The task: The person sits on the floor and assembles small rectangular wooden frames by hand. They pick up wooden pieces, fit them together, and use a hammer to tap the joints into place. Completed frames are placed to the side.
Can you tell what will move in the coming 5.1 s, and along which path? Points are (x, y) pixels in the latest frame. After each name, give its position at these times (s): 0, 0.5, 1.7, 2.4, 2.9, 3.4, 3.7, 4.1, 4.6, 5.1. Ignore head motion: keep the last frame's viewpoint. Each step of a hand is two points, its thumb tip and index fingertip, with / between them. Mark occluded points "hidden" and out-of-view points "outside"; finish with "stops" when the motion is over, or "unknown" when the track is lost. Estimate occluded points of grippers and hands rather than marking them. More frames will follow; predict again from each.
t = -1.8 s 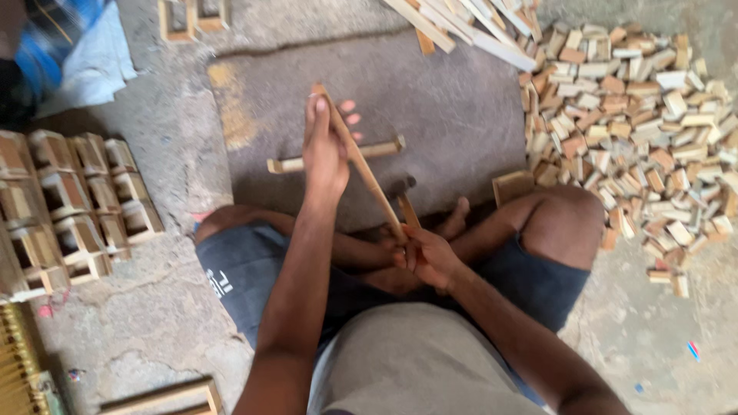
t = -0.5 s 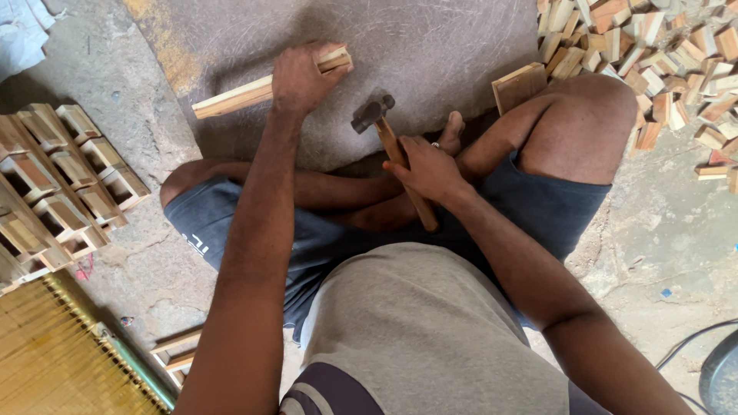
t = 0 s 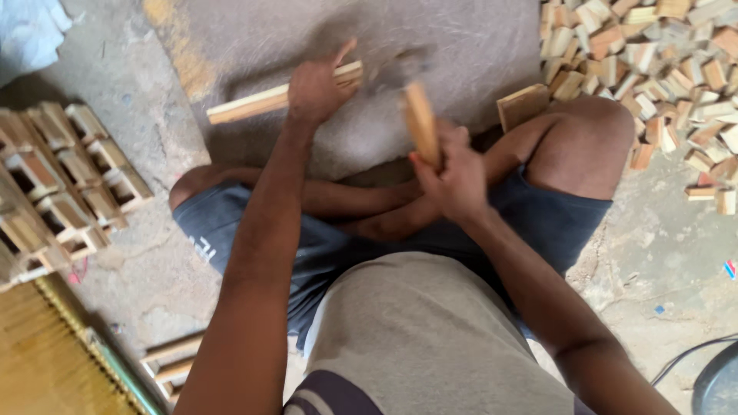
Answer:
hammer with wooden handle: (420, 121) (423, 68) (395, 100) (511, 138) (424, 124) (427, 173) stops
tan wooden strip: (283, 92) (277, 93) (268, 95) (276, 92) (268, 83) (342, 119) (150, 269) (194, 380) (193, 326) (193, 326)
wooden strip with end blocks: (283, 103) (273, 103) (269, 103) (276, 100) (267, 96) (338, 141) (150, 284) (197, 395) (201, 343) (201, 343)
left hand: (357, 86)/(352, 38) (355, 75)/(356, 46) (344, 75)/(335, 59) (352, 78)/(341, 64) (349, 68)/(347, 45) (314, 163)/(299, 112) (143, 302)/(131, 286) (185, 388)/(183, 408) (194, 350)/(187, 376) (198, 269)/(164, 281)
right hand: (419, 154)/(435, 127) (414, 117)/(420, 114) (393, 130)/(397, 131) (425, 136)/(434, 121) (426, 153)/(429, 154) (343, 215)/(348, 179) (330, 321)/(336, 326) (345, 274)/(341, 252) (365, 250)/(364, 231) (353, 240)/(354, 227)

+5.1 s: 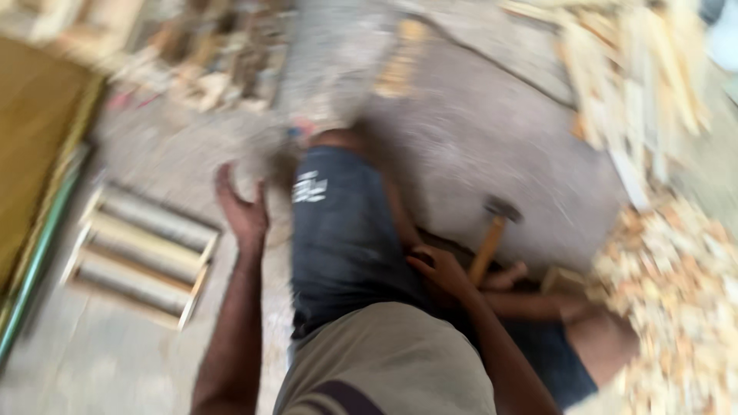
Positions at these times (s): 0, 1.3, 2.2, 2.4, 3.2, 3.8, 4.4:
pale wooden strip: hidden (521, 130) (420, 137) (426, 137) (439, 124) (434, 120) (443, 121)
small wooden block: hidden hidden hidden (644, 278) (612, 211) (487, 196) (478, 178)
left hand: (262, 178)/(227, 162) (472, 133)/(469, 128) (427, 94)/(441, 101) (427, 87)/(444, 98) (440, 74)/(451, 70) (425, 72)/(449, 70) (420, 58)/(434, 82)
right hand: (410, 261)/(412, 252) (508, 205)/(501, 214) (659, 290)/(664, 288) (639, 286)/(658, 281) (621, 216)/(615, 199) (490, 192)/(490, 189) (472, 180)/(480, 166)

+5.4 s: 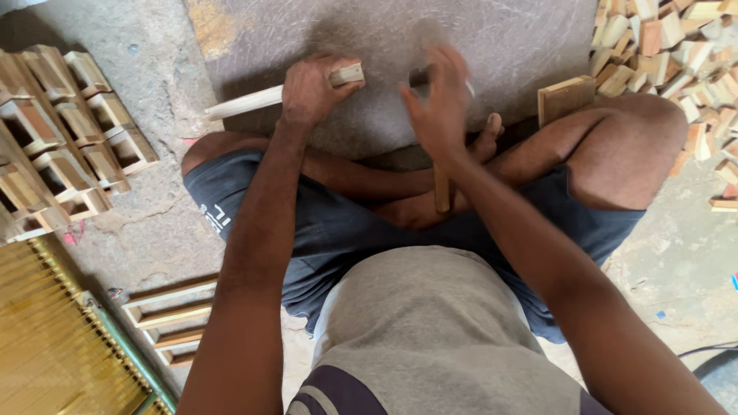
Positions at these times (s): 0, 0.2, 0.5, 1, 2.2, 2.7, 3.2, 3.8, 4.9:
hammer with wooden handle: (438, 150) (441, 136) (573, 181) (457, 138) (452, 160) (452, 160) (452, 160) (452, 160) (461, 95)
pale wooden strip: (285, 93) (282, 94) (282, 96) (277, 31) (300, 12) (307, 76) (311, 79) (309, 78) (308, 74)
small wooden block: (355, 81) (356, 84) (358, 82) (168, 7) hidden hidden hidden hidden hidden
small wooden block: hidden hidden hidden hidden (455, 48) (392, 69) stops
left hand: (359, 85)/(355, 62) (361, 87)/(356, 68) (360, 85)/(352, 66) outside outside (391, 83)/(391, 49) (391, 82)/(388, 55) (390, 81)/(386, 56) (398, 79)/(392, 38)
right hand: (406, 93)/(429, 58) (427, 148)/(436, 152) (475, 178)/(491, 144) (460, 162)/(469, 147) (463, 48)/(465, 47) (390, 79)/(390, 61) (392, 79)/(392, 62) (390, 78)/(391, 56) (456, 127)/(466, 112)

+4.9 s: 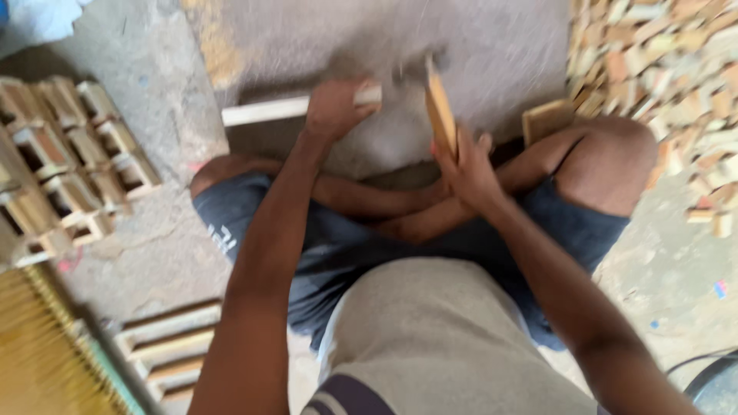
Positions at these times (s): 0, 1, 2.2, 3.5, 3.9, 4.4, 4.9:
hammer with wooden handle: (442, 121) (433, 195) (433, 195) (448, 98) (436, 139) (472, 107) (456, 82)
pale wooden strip: (302, 106) (342, 103) (287, 113) (292, 86) (297, 106) (301, 93) (302, 93)
small wooden block: hidden (270, 116) (222, 122) hidden hidden hidden hidden
small wooden block: (376, 99) (414, 89) (368, 89) hidden hidden hidden hidden
light wooden strip: hidden outside (286, 100) (291, 77) (297, 99) (301, 86) (303, 87)
left hand: (385, 109)/(378, 73) (255, 123)/(261, 95) (369, 99)/(353, 76) (329, 35)/(338, 22) (242, 87)/(236, 73) (374, 79)/(366, 58) (375, 79)/(365, 60)
right hand: (439, 150)/(447, 136) outside (434, 118)/(435, 101) (439, 130)/(443, 126) (427, 150)/(436, 157) (453, 123)/(458, 131) (448, 117)/(455, 104)

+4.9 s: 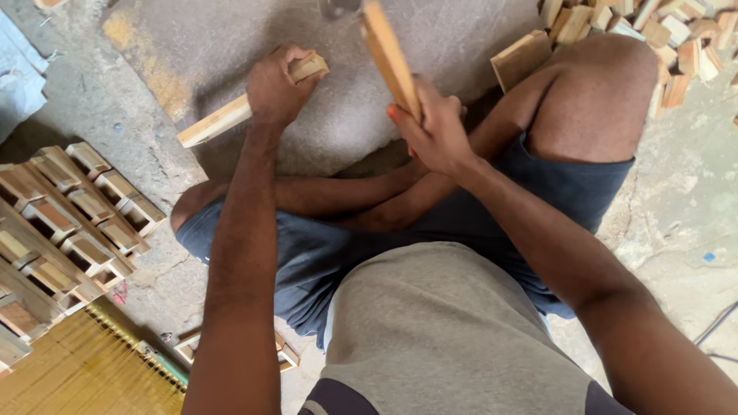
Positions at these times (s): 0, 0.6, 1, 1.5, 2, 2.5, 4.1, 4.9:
hammer with wooden handle: (392, 67) (405, 93) (435, 164) stops
pale wooden strip: (251, 110) (203, 138) (131, 289) outside outside outside hidden hidden
small wooden block: hidden hidden (217, 23) (180, 280) (167, 375) hidden hidden hidden
small wooden block: hidden hidden (349, 232) (283, 287) (249, 315) hidden hidden hidden
light wooden strip: (250, 104) (205, 129) (176, 259) outside outside outside hidden hidden
left hand: (323, 74)/(307, 57) (326, 79)/(305, 43) (188, 71)/(191, 23) (200, 359)/(157, 361) (193, 339)/(201, 364) (220, 362)/(195, 359) outside outside
right hand: (391, 110)/(398, 91) (404, 132)/(413, 117) (361, 206)/(340, 153) (324, 331)/(320, 307) (364, 186)/(356, 159) (425, 167)/(419, 147) outside outside

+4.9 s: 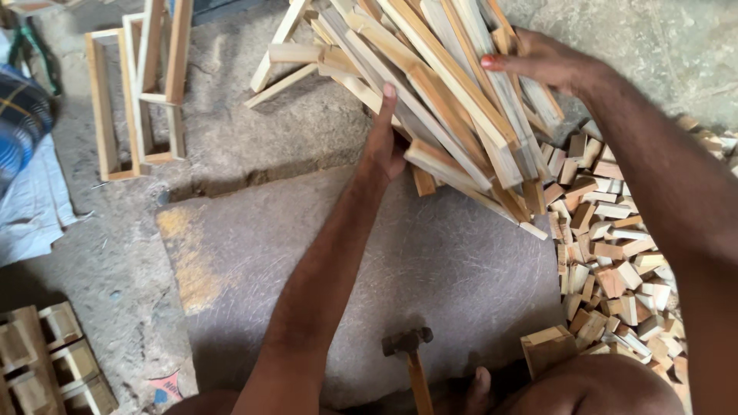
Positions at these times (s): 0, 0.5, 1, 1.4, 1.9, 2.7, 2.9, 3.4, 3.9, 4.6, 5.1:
large bundle of wooden strips: (444, 92) (367, 215) outside (95, 360) (104, 342) stops
pair of flat wooden strips: hidden hidden (304, 302) (304, 302) (304, 302) (391, 81) (235, 267) outside outside outside outside
pair of narrow wooden strips: (279, 67) (279, 67) (279, 67) (279, 67) (279, 67) (279, 67) (279, 67) (288, 68) (297, 176) (301, 347) (68, 398)
left hand: (385, 89)/(402, 91) (269, 201)/(311, 172) outside/(3, 373) outside/(2, 386) (169, 389)/(153, 366) (276, 296)/(273, 275) (258, 296)/(247, 268) (242, 291)/(252, 268) (244, 291)/(234, 259) (331, 363)/(295, 312) (134, 372)/(31, 387)
right hand: (481, 66)/(493, 39) (397, 220)/(420, 169) outside/(145, 360) (133, 363)/(142, 335) (255, 349)/(256, 324) (406, 90)/(415, 89) (342, 239)/(339, 219) (303, 85)/(262, 55) (288, 171)/(280, 161) (375, 390)/(364, 322) (464, 394)/(464, 359)

